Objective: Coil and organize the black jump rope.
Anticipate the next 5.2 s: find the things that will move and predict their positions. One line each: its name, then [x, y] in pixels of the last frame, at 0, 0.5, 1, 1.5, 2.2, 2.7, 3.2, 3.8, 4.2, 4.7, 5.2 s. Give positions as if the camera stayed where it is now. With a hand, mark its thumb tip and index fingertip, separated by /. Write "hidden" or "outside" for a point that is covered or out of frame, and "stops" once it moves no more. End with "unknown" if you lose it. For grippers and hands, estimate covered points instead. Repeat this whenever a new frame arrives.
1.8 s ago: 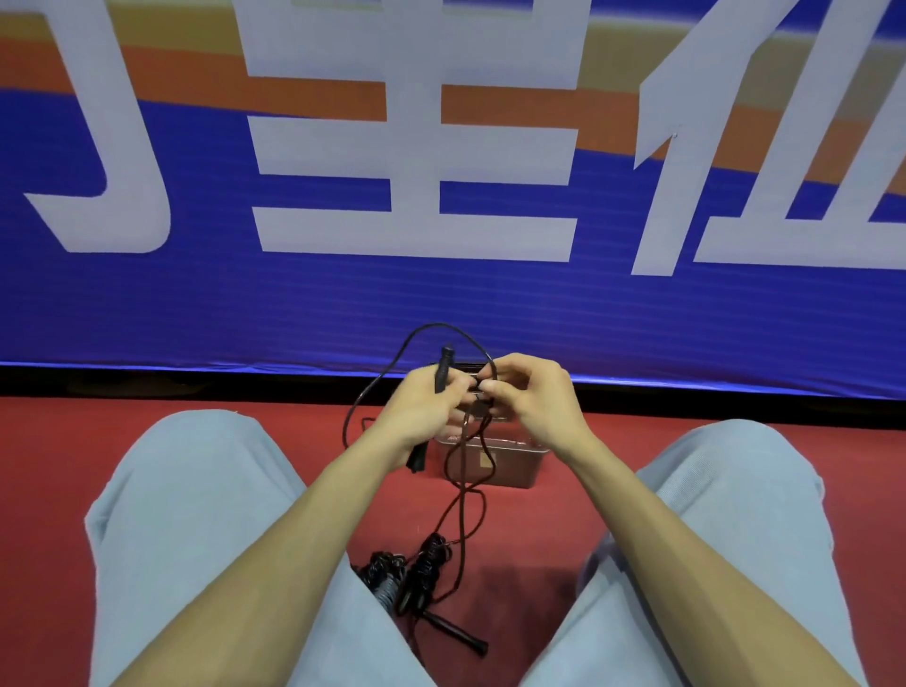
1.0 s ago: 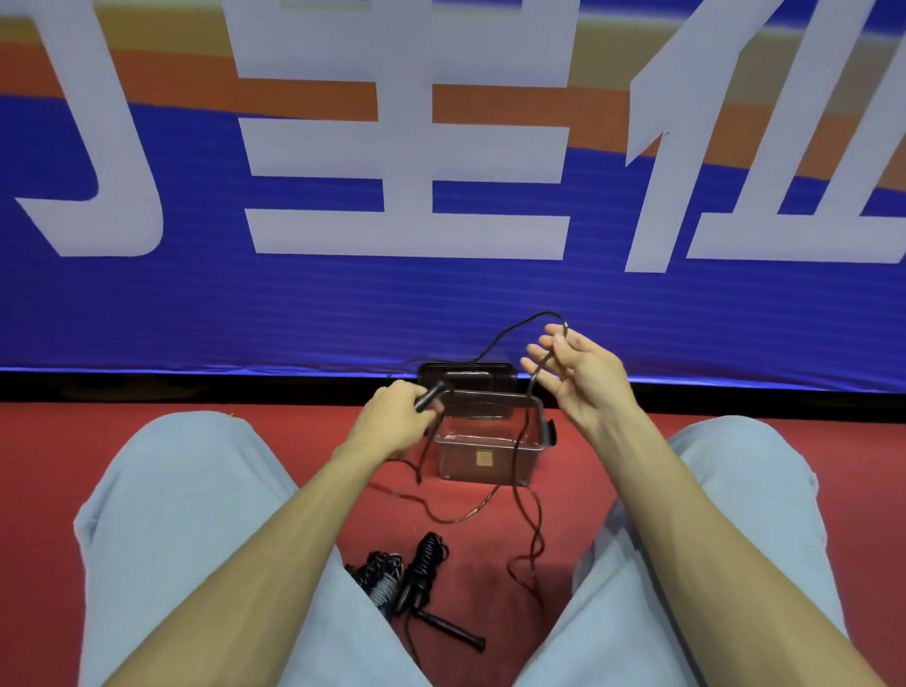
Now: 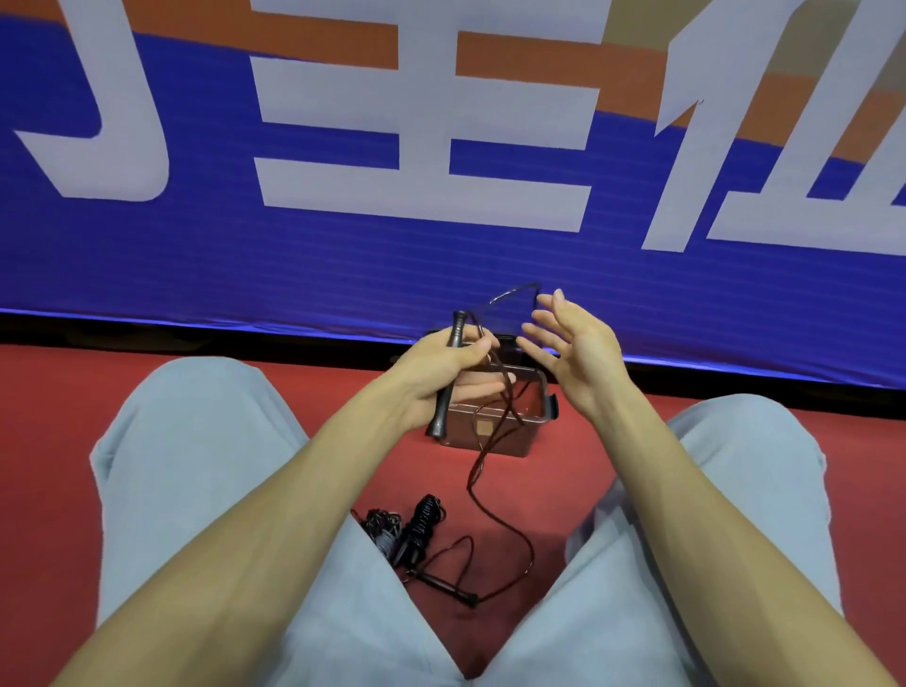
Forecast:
black jump rope: [460, 375] [421, 342] [418, 354] [472, 393] [426, 365] [455, 371] [471, 367] [416, 360] [450, 366] [452, 360] [425, 358]
left hand: [493, 344]/[499, 346] [423, 273]/[435, 275] [410, 282]/[428, 277] [489, 373]/[506, 383] [447, 304]/[452, 309] [446, 330]/[462, 342] [477, 357]/[488, 376] [415, 271]/[427, 280] [476, 313]/[494, 332] [472, 307]/[487, 312] [431, 273]/[444, 272]
right hand: [552, 295]/[535, 303] [442, 414]/[451, 401] [476, 383]/[481, 398] [570, 298]/[562, 304] [456, 379]/[449, 387] [531, 316]/[517, 324] [581, 285]/[559, 286] [482, 372]/[486, 387] [545, 303]/[531, 301] [549, 293]/[524, 309] [469, 415]/[453, 410]

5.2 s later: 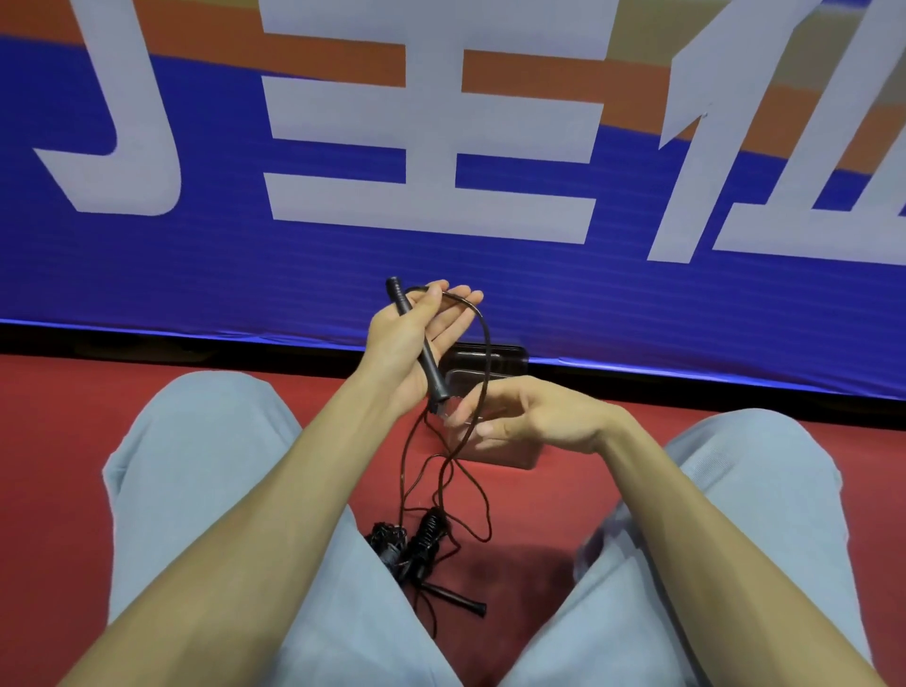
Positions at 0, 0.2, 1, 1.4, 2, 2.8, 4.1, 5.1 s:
black jump rope: [432, 371] [435, 380] [487, 399] [433, 387] [479, 402] [447, 400] [499, 378] [502, 323]
left hand: [438, 287]/[452, 286] [441, 297]/[458, 295] [509, 355]/[515, 362] [432, 291]/[437, 296] [511, 367]/[517, 384] [446, 304]/[463, 303] [488, 384]/[482, 387] [504, 330]/[469, 366]
right hand: [477, 429]/[460, 424] [491, 380]/[479, 383] [572, 302]/[548, 314] [483, 371]/[483, 395] [559, 327]/[566, 316] [509, 375]/[502, 373] [519, 321]/[512, 382] [554, 293]/[534, 351]

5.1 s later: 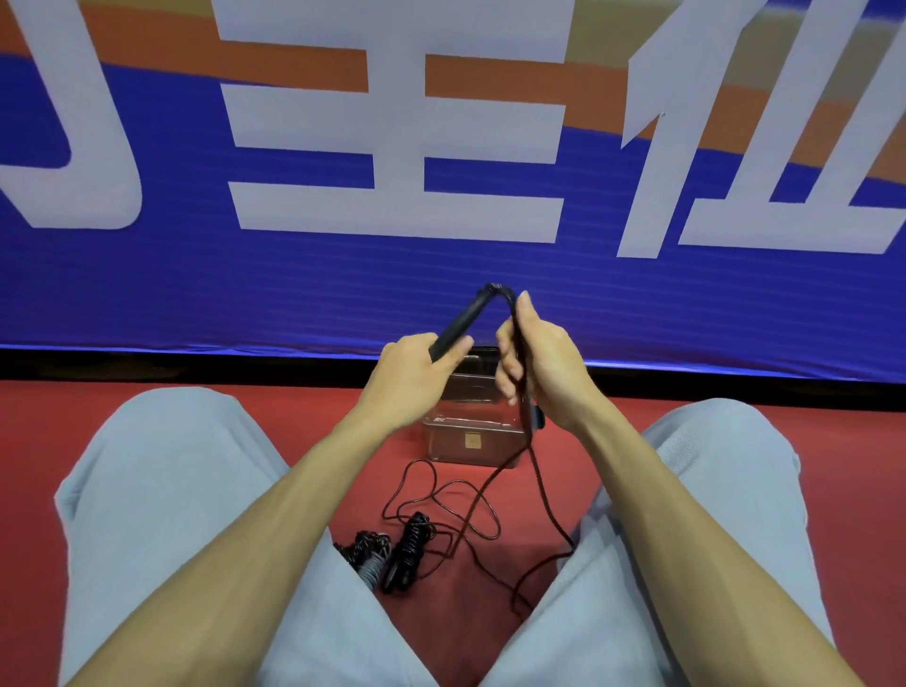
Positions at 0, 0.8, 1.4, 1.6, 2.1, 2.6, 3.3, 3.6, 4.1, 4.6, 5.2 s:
black jump rope: [467, 326] [358, 331] [503, 385] [470, 328] [433, 355] [481, 391] [460, 325] [410, 315] [464, 393] [491, 398] [433, 322]
left hand: [469, 332]/[436, 369] [351, 284]/[356, 320] [479, 368]/[437, 400] [433, 317]/[457, 333] [412, 326]/[388, 378] [509, 430]/[460, 410] [444, 358]/[456, 340] [412, 333]/[414, 322] [447, 423]/[436, 409] [475, 428]/[462, 430] [436, 347]/[427, 325]
right hand: [516, 293]/[499, 352] [464, 374]/[496, 391] [495, 343]/[510, 345] [502, 337]/[502, 345] [458, 407]/[459, 422] [487, 362]/[501, 353] [510, 323]/[489, 335] [467, 427]/[474, 432] [469, 381]/[476, 394] [497, 342]/[498, 348] [467, 406]/[481, 418]

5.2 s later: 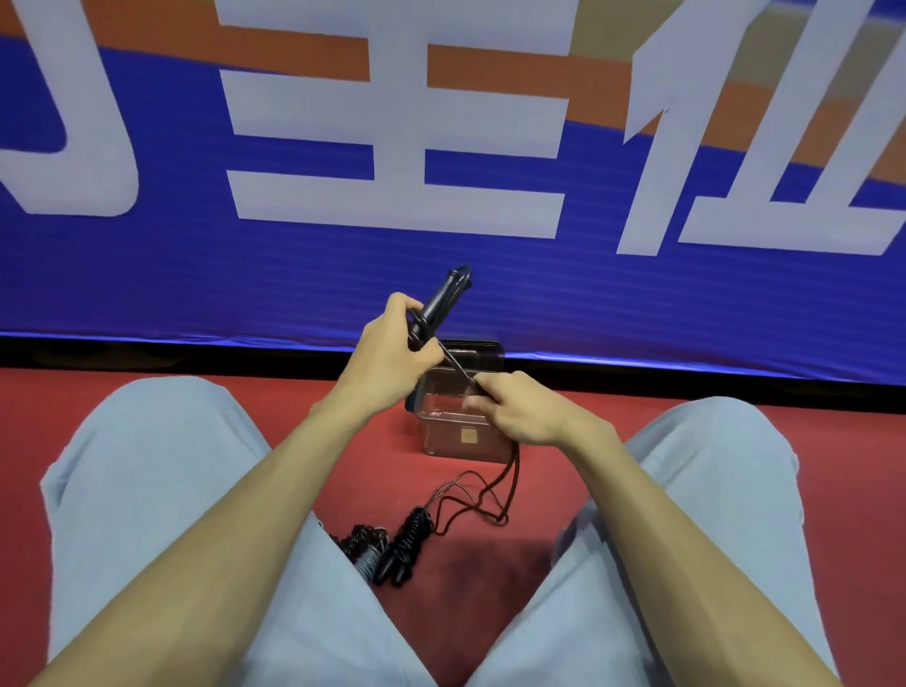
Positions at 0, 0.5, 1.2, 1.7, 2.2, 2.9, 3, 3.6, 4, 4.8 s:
black jump rope: [432, 314] [447, 363] [490, 392] [486, 358] [422, 318] [480, 416] [480, 414] [443, 336] [446, 357] [481, 422]
left hand: [434, 339]/[425, 317] [450, 402]/[431, 376] [476, 404]/[481, 408] [498, 362]/[475, 387] [420, 331]/[416, 314] [492, 448]/[468, 423] [495, 435]/[479, 428] [448, 319]/[443, 347] [452, 371]/[448, 359] [496, 445]/[482, 421]
right hand: [465, 399]/[478, 411] [468, 374]/[456, 376] [494, 342]/[505, 348] [501, 351]/[487, 364] [476, 392]/[480, 402] [471, 377]/[472, 370] [472, 377]/[475, 369] [462, 376]/[456, 391] [483, 419]/[485, 428] [464, 402]/[492, 376]

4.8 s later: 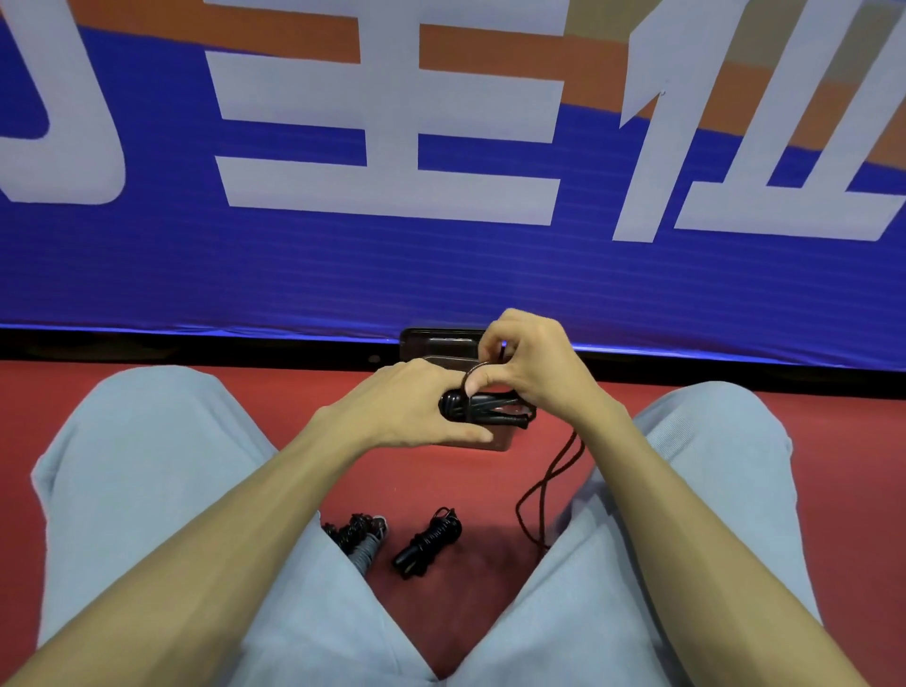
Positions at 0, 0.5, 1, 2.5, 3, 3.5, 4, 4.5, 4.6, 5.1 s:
black jump rope: [474, 408] [443, 315] [420, 319] [441, 328] [426, 342] [467, 396] [462, 337] [422, 329] [425, 334] [456, 387]
left hand: [490, 430]/[476, 407] [441, 307]/[436, 259] [426, 341]/[415, 321] [434, 312]/[444, 284] [427, 357]/[419, 336] [469, 423]/[458, 392] [481, 343]/[469, 361] [429, 332]/[414, 324] [431, 341]/[413, 329] [482, 415]/[471, 383]
right hand: [457, 388]/[486, 362] [478, 326]/[465, 353] [472, 367]/[466, 378] [488, 314]/[484, 373] [469, 355]/[457, 353] [472, 351]/[475, 340] [493, 334]/[482, 333] [488, 389]/[482, 389] [484, 392]/[476, 386] [467, 360]/[464, 357]

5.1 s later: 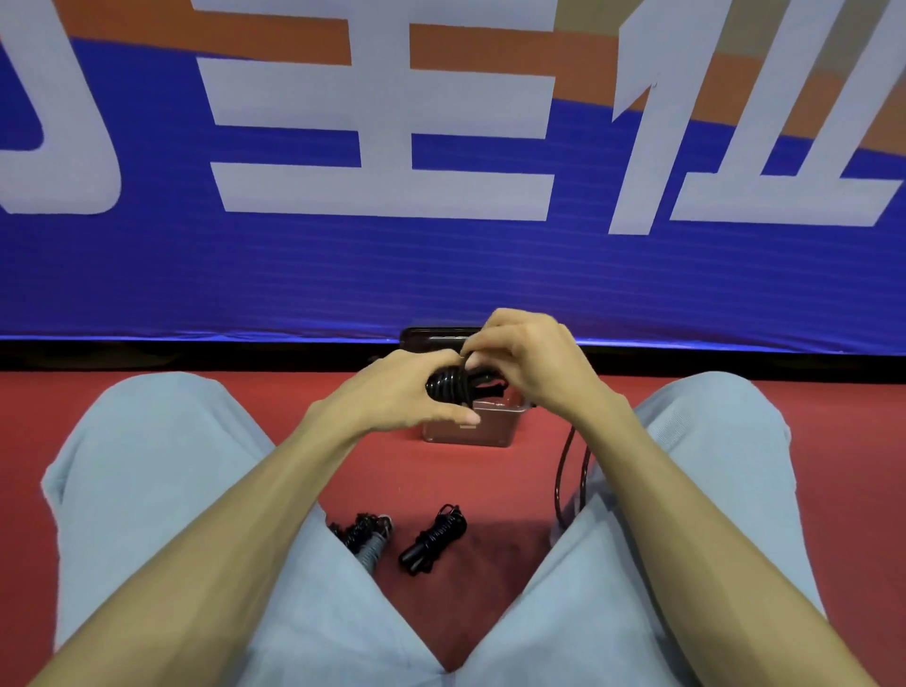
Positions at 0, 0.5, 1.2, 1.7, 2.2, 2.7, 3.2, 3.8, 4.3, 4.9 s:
black jump rope: [456, 385] [423, 343] [413, 335] [480, 397] [450, 352] [418, 332] [447, 396] [469, 363] [447, 363] [409, 349]
left hand: [483, 412]/[471, 381] [440, 307]/[444, 334] [430, 343]/[412, 321] [507, 415]/[482, 391] [473, 324]/[469, 289] [437, 323]/[433, 321] [460, 406]/[458, 373] [505, 366]/[495, 371] [477, 321]/[485, 315] [434, 298]/[445, 324]
right hand: [466, 358]/[463, 355] [473, 350]/[456, 343] [480, 363]/[458, 360] [473, 356]/[476, 354] [481, 332]/[467, 344] [488, 355]/[493, 376] [460, 390]/[468, 390] [494, 331]/[488, 346] [475, 374]/[467, 388] [455, 354]/[448, 318]

